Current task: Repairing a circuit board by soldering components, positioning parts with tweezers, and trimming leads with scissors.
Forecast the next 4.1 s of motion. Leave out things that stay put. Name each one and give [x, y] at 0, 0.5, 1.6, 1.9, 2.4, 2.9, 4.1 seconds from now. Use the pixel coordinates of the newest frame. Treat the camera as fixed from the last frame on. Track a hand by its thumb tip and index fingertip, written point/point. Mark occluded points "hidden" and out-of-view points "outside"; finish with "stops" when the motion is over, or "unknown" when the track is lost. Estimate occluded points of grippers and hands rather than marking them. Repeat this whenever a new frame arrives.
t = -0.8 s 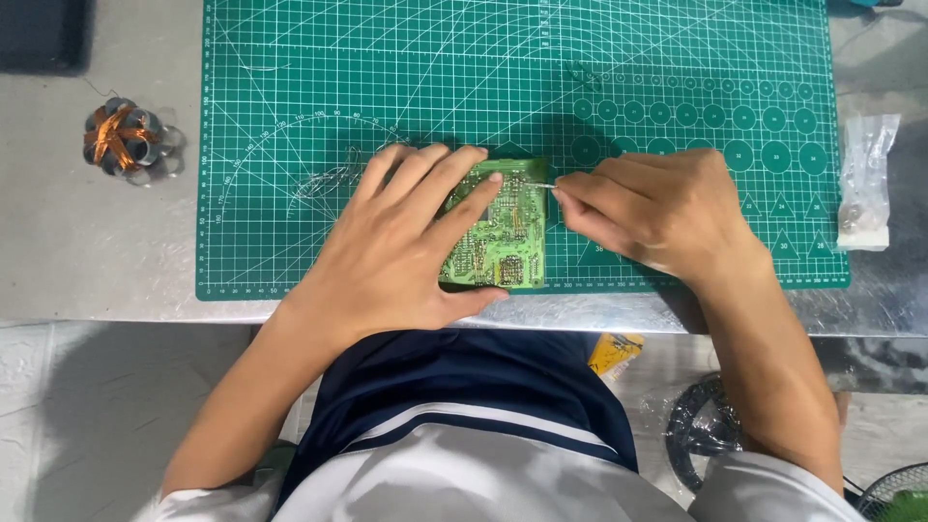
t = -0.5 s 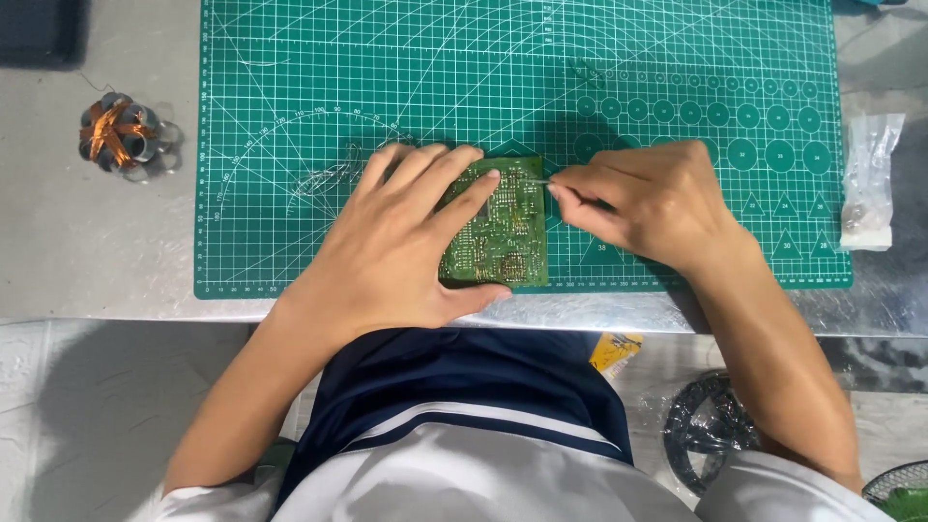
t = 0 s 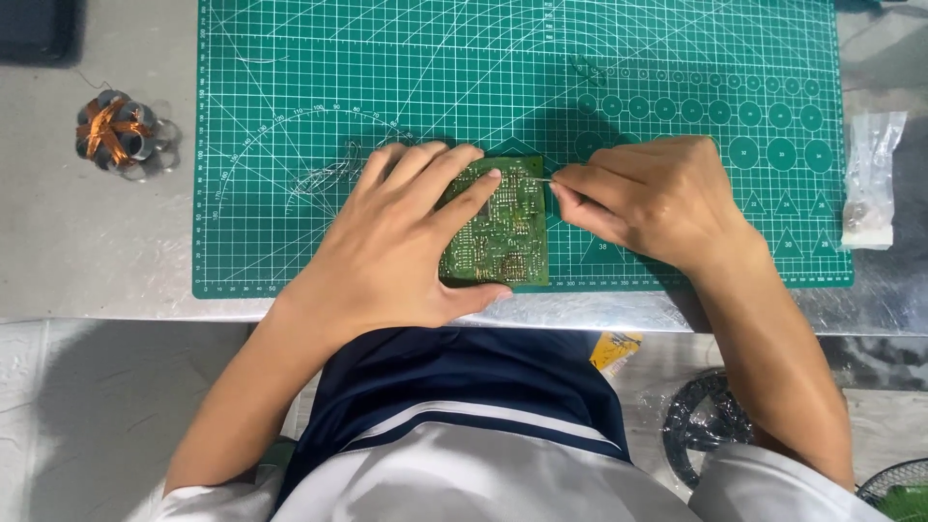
metal tweezers: [551, 180] [579, 162] [578, 182] [590, 170] [570, 186] [569, 186] [574, 196]
left hand: [503, 294]/[492, 179] [505, 294]/[494, 176] [520, 308]/[509, 183] [522, 298]/[500, 178] [519, 295]/[498, 176] [519, 295]/[498, 176] [508, 234]/[493, 193]
right hand: [551, 184]/[568, 190] [588, 168]/[594, 170] [587, 181]/[592, 182] [592, 173]/[605, 179] [577, 179]/[592, 190] [570, 183]/[585, 187] [577, 202]/[589, 194]

